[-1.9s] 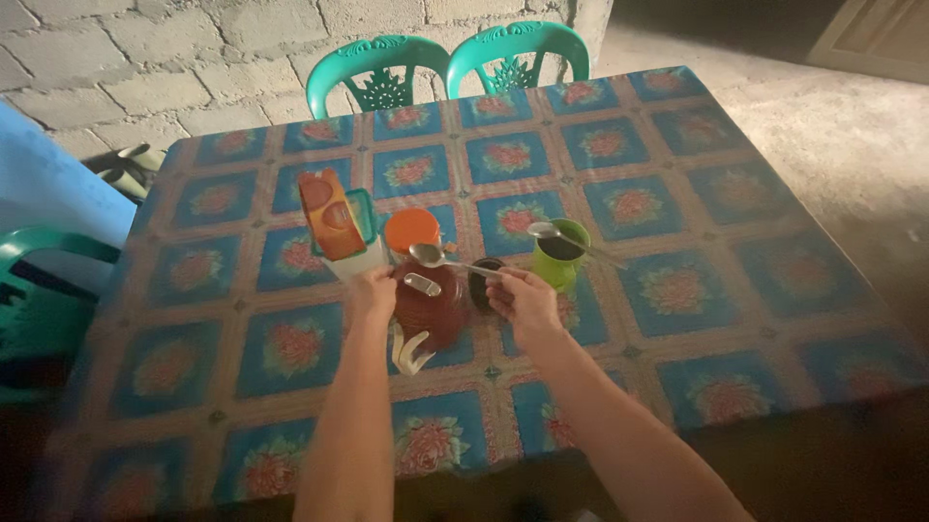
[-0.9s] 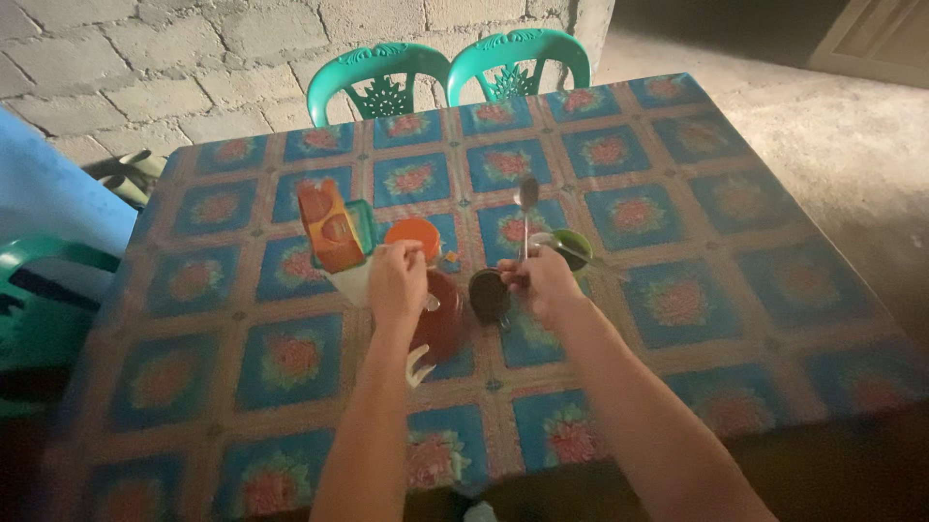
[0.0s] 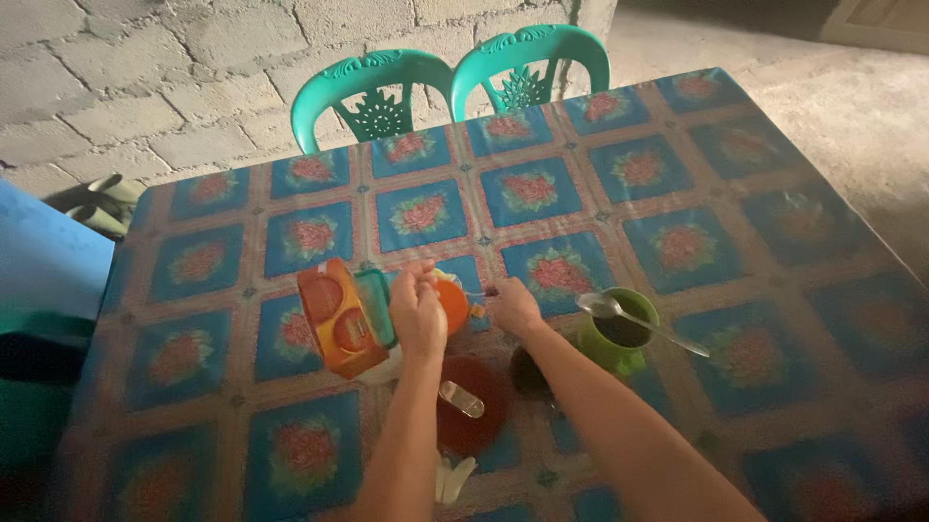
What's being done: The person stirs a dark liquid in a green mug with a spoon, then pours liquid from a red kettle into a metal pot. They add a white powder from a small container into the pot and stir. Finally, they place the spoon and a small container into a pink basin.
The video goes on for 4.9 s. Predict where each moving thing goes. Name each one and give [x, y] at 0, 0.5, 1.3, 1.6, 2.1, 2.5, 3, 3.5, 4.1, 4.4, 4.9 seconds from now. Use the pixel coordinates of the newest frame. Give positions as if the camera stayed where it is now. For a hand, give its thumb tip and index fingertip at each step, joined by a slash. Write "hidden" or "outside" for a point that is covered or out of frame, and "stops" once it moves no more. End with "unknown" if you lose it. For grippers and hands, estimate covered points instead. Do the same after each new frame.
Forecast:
metal spoon: [470, 294] [478, 320] [478, 320] [478, 320] [478, 320] [471, 309] [463, 295] [455, 281] [499, 225] [520, 229] [556, 240]
metal spoon: [636, 320] [636, 320] [633, 314] [520, 276] [458, 294] [457, 287] [456, 279] [455, 272] [497, 219] [517, 226] [555, 246]
yellow-green mug lid: [444, 277] [444, 277] [444, 277] [444, 277] [444, 277] [444, 277] [439, 259] [439, 264] [474, 252] [489, 257] [523, 279]
used tea bag: hidden hidden hidden hidden hidden hidden [437, 273] [437, 273] [477, 251] [494, 250] [529, 270]
left hand: [422, 283]/[430, 267] [442, 271]/[449, 253] [465, 271]/[472, 258] [435, 281]/[439, 271] [426, 239]/[429, 231] [411, 268]/[411, 270] [414, 280]/[415, 283] [417, 280]/[415, 283] [453, 259]/[448, 263] [469, 255]/[469, 252] [500, 266]/[501, 258]
right hand: [489, 301]/[488, 293] [498, 295]/[495, 268] [651, 333]/[650, 338] [546, 288]/[552, 289] [477, 310]/[479, 285] [461, 292]/[465, 286] [461, 298]/[464, 292] [473, 290]/[475, 288] [502, 246]/[508, 229] [518, 245]/[527, 246] [546, 257]/[555, 249]

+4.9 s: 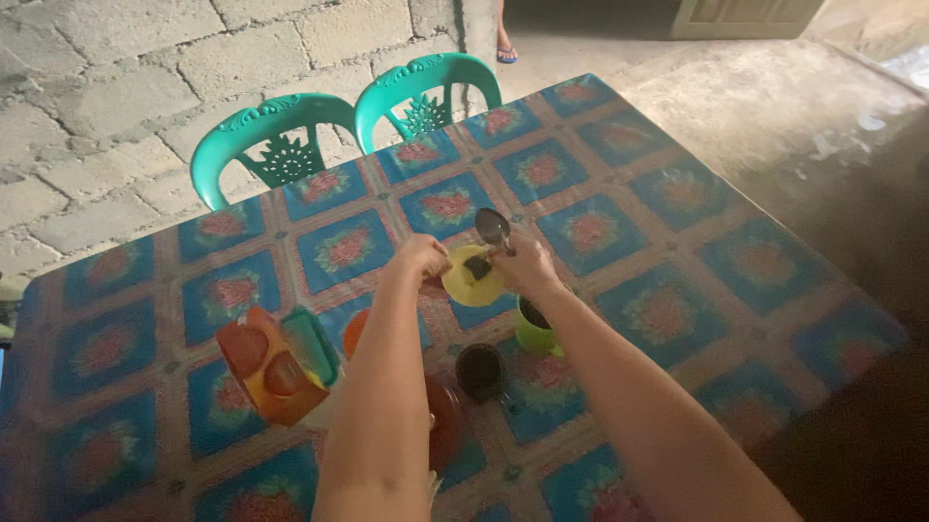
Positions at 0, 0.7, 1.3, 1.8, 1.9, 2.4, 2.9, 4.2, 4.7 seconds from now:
metal spoon: [498, 235] [647, 242] [695, 261] [716, 260] [725, 258] [813, 229] outside outside outside
metal spoon: [498, 235] [647, 242] [696, 262] [718, 260] [727, 258] [814, 229] outside outside outside
yellow-green mug lid: [473, 276] [556, 285] [590, 319] [575, 309] [580, 307] [597, 284] [597, 284] hidden hidden
used tea bag: [478, 267] [616, 268] [664, 292] [687, 290] [696, 288] [779, 257] outside outside outside
left hand: [449, 269]/[449, 262] [529, 273]/[521, 272] [579, 338]/[576, 326] [579, 341]/[571, 322] [583, 336]/[575, 318] [753, 259]/[737, 229] [903, 199]/[887, 174] outside outside
right hand: [491, 252]/[498, 243] [633, 254]/[635, 267] [682, 279]/[684, 295] [703, 273]/[704, 294] [713, 273]/[711, 291] [803, 241]/[798, 259] outside outside outside

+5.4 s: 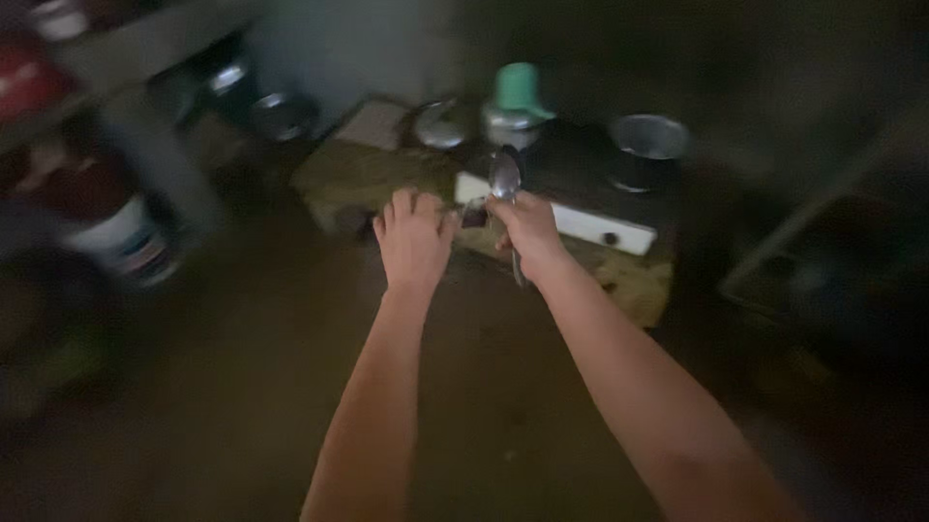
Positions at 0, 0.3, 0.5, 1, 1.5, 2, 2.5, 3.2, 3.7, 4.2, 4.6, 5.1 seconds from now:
metal spoon: [509, 203] [607, 209] [648, 208] [664, 206] [652, 208] [651, 213] [649, 196] [651, 149] [521, 173] [350, 183] [217, 208] [70, 213]
metal spoon: [509, 203] [607, 209] [648, 208] [664, 206] [652, 208] [651, 213] [649, 196] [651, 149] [521, 173] [350, 183] [217, 208] [70, 213]
used tea bag: [473, 215] [576, 205] [619, 202] [639, 198] [630, 205] [629, 213] [624, 199] [615, 153] [491, 165] [308, 197] [167, 220] [12, 232]
black stove knob: [610, 239] [610, 239] [610, 239] [610, 239] [590, 228] [587, 233] [611, 242] [611, 242] [611, 242] [611, 242] hidden hidden
left hand: [452, 218]/[436, 203] [537, 200]/[531, 187] [565, 191]/[562, 178] [577, 207]/[575, 196] [592, 235]/[578, 242] [580, 238]/[576, 237] [590, 198]/[574, 189] [554, 145]/[530, 144] [437, 173]/[410, 180] [227, 222]/[201, 232] [57, 258]/[35, 270] outside
right hand: [489, 198]/[489, 201] [591, 193]/[590, 204] [639, 193]/[644, 200] [656, 192]/[655, 198] [644, 200]/[641, 204] [641, 209]/[638, 214] [638, 193]/[635, 200] [641, 141]/[633, 150] [511, 154]/[510, 164] [326, 182]/[327, 189] [188, 200]/[190, 204] [22, 209]/[34, 218]

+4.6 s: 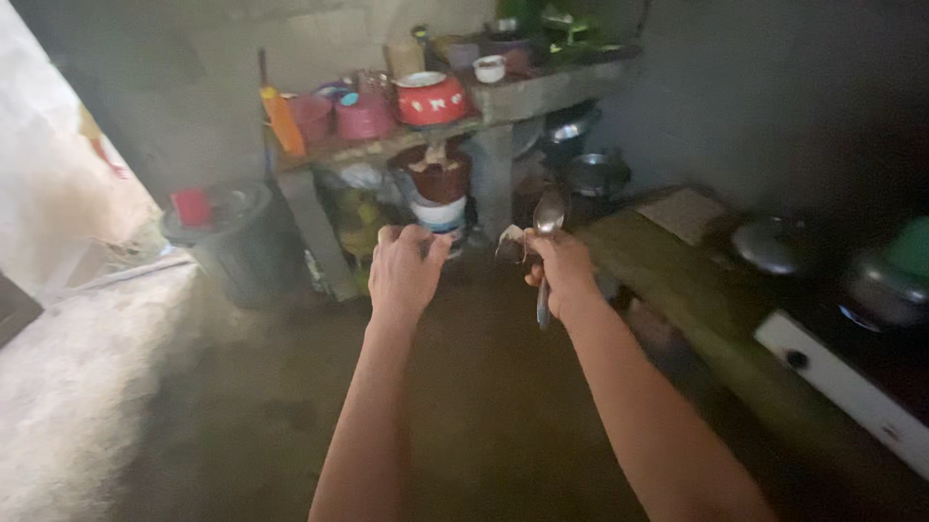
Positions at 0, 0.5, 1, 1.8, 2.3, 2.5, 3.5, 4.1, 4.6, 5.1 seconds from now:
metal spoon: [546, 249] [455, 206] [383, 190] [316, 171] [297, 156] [281, 150] [247, 126] [259, 99] [276, 89] [301, 112]
metal spoon: [546, 249] [455, 208] [385, 193] [322, 176] [302, 160] [287, 154] [254, 131] [267, 105] [288, 97] [315, 122]
used tea bag: [509, 242] [424, 207] [354, 194] [298, 176] [280, 159] [266, 153] [236, 131] [254, 105] [275, 97] [305, 121]
left hand: [446, 241]/[429, 241] [361, 212]/[347, 218] [296, 197]/[285, 203] [258, 173]/[254, 178] [255, 153]/[250, 155] [239, 149]/[233, 151] [223, 125]/[221, 128] [244, 92]/[243, 96] [256, 84]/[257, 89] [278, 118]/[278, 121]
right hand: [531, 235]/[529, 238] [436, 196]/[437, 202] [368, 187]/[368, 189] [308, 168]/[309, 173] [288, 152]/[291, 156] [275, 146]/[277, 149] [242, 127]/[240, 128] [258, 102]/[260, 104] [281, 94]/[284, 95] [309, 118]/[312, 122]

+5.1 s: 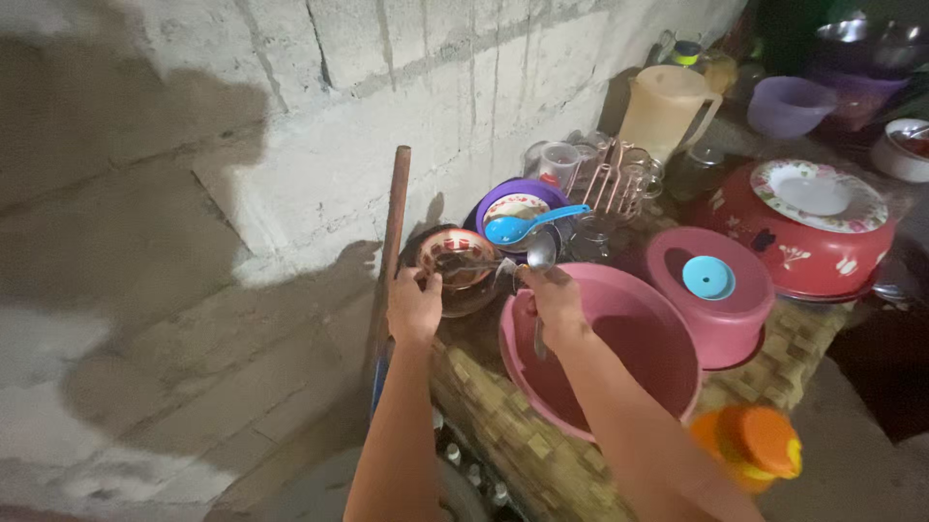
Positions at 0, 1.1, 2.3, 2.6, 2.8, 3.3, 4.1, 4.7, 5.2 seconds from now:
metal spoon: [540, 278] [469, 256] [469, 276] [469, 276] [469, 271] [519, 280] [594, 335] [576, 332] [576, 340]
metal spoon: [540, 278] [470, 260] hidden hidden hidden hidden hidden hidden hidden
red-patterned bowl of cutlery on a brown plate: [454, 265] [460, 270] [462, 278] [457, 274] [458, 266] [511, 268] [573, 325] [558, 325] [561, 327]
left hand: [436, 276]/[423, 275] [450, 305]/[442, 304] [446, 310]/[424, 317] [442, 310]/[421, 312] [444, 303]/[422, 298] [475, 297]/[462, 296] [546, 344]/[525, 339] [537, 355]/[542, 352] [544, 350]/[533, 349]
right hand: [524, 270]/[523, 273] [483, 266]/[484, 246] [515, 305]/[510, 279] [516, 311]/[511, 285] [519, 316]/[515, 288] [560, 298]/[561, 267] [664, 301]/[668, 268] [707, 379]/[704, 339] [702, 394]/[692, 360]

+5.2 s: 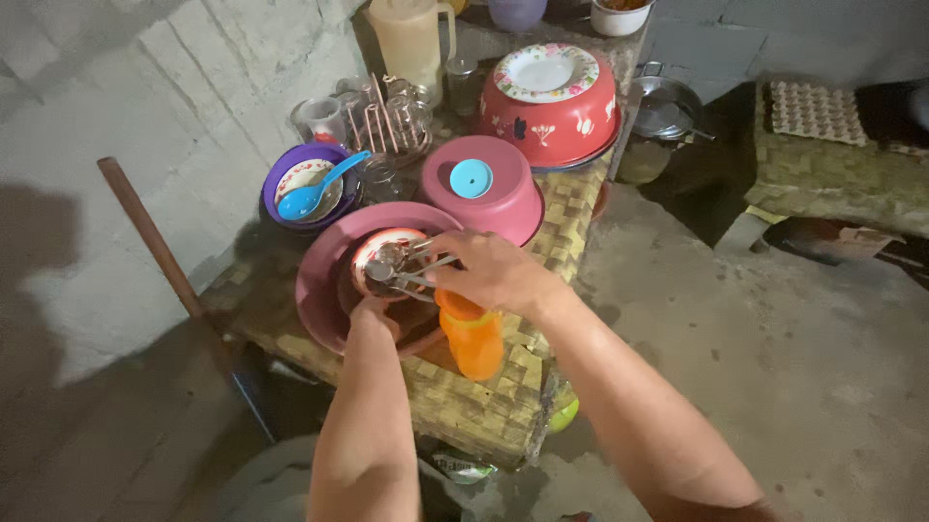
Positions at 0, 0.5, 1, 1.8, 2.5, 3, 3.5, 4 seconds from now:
metal spoon: [399, 276] hidden hidden [418, 260] [418, 260] [418, 260] hidden hidden
red-patterned bowl of cutlery on a brown plate: [393, 270] [402, 253] stops
orange water bottle: [472, 334] [452, 328] [465, 314] [578, 174] [575, 131] [579, 121] stops
clear glass mug: [379, 181] [379, 181] [379, 181] [379, 181] [379, 181] [379, 181] [379, 181] [406, 180]
left hand: [386, 295]/[382, 298] [360, 260]/[323, 254] [399, 237]/[368, 219] [502, 165]/[473, 145] [488, 165]/[460, 148] [472, 173]/[448, 159] [358, 210]/[340, 198] [395, 182]/[394, 178]
right hand: [432, 279]/[430, 254] [420, 322]/[416, 249] [449, 291]/[451, 234] [568, 153]/[579, 120] [552, 117]/[561, 70] [494, 136]/[498, 94] [403, 201]/[403, 193] [413, 209]/[416, 192]

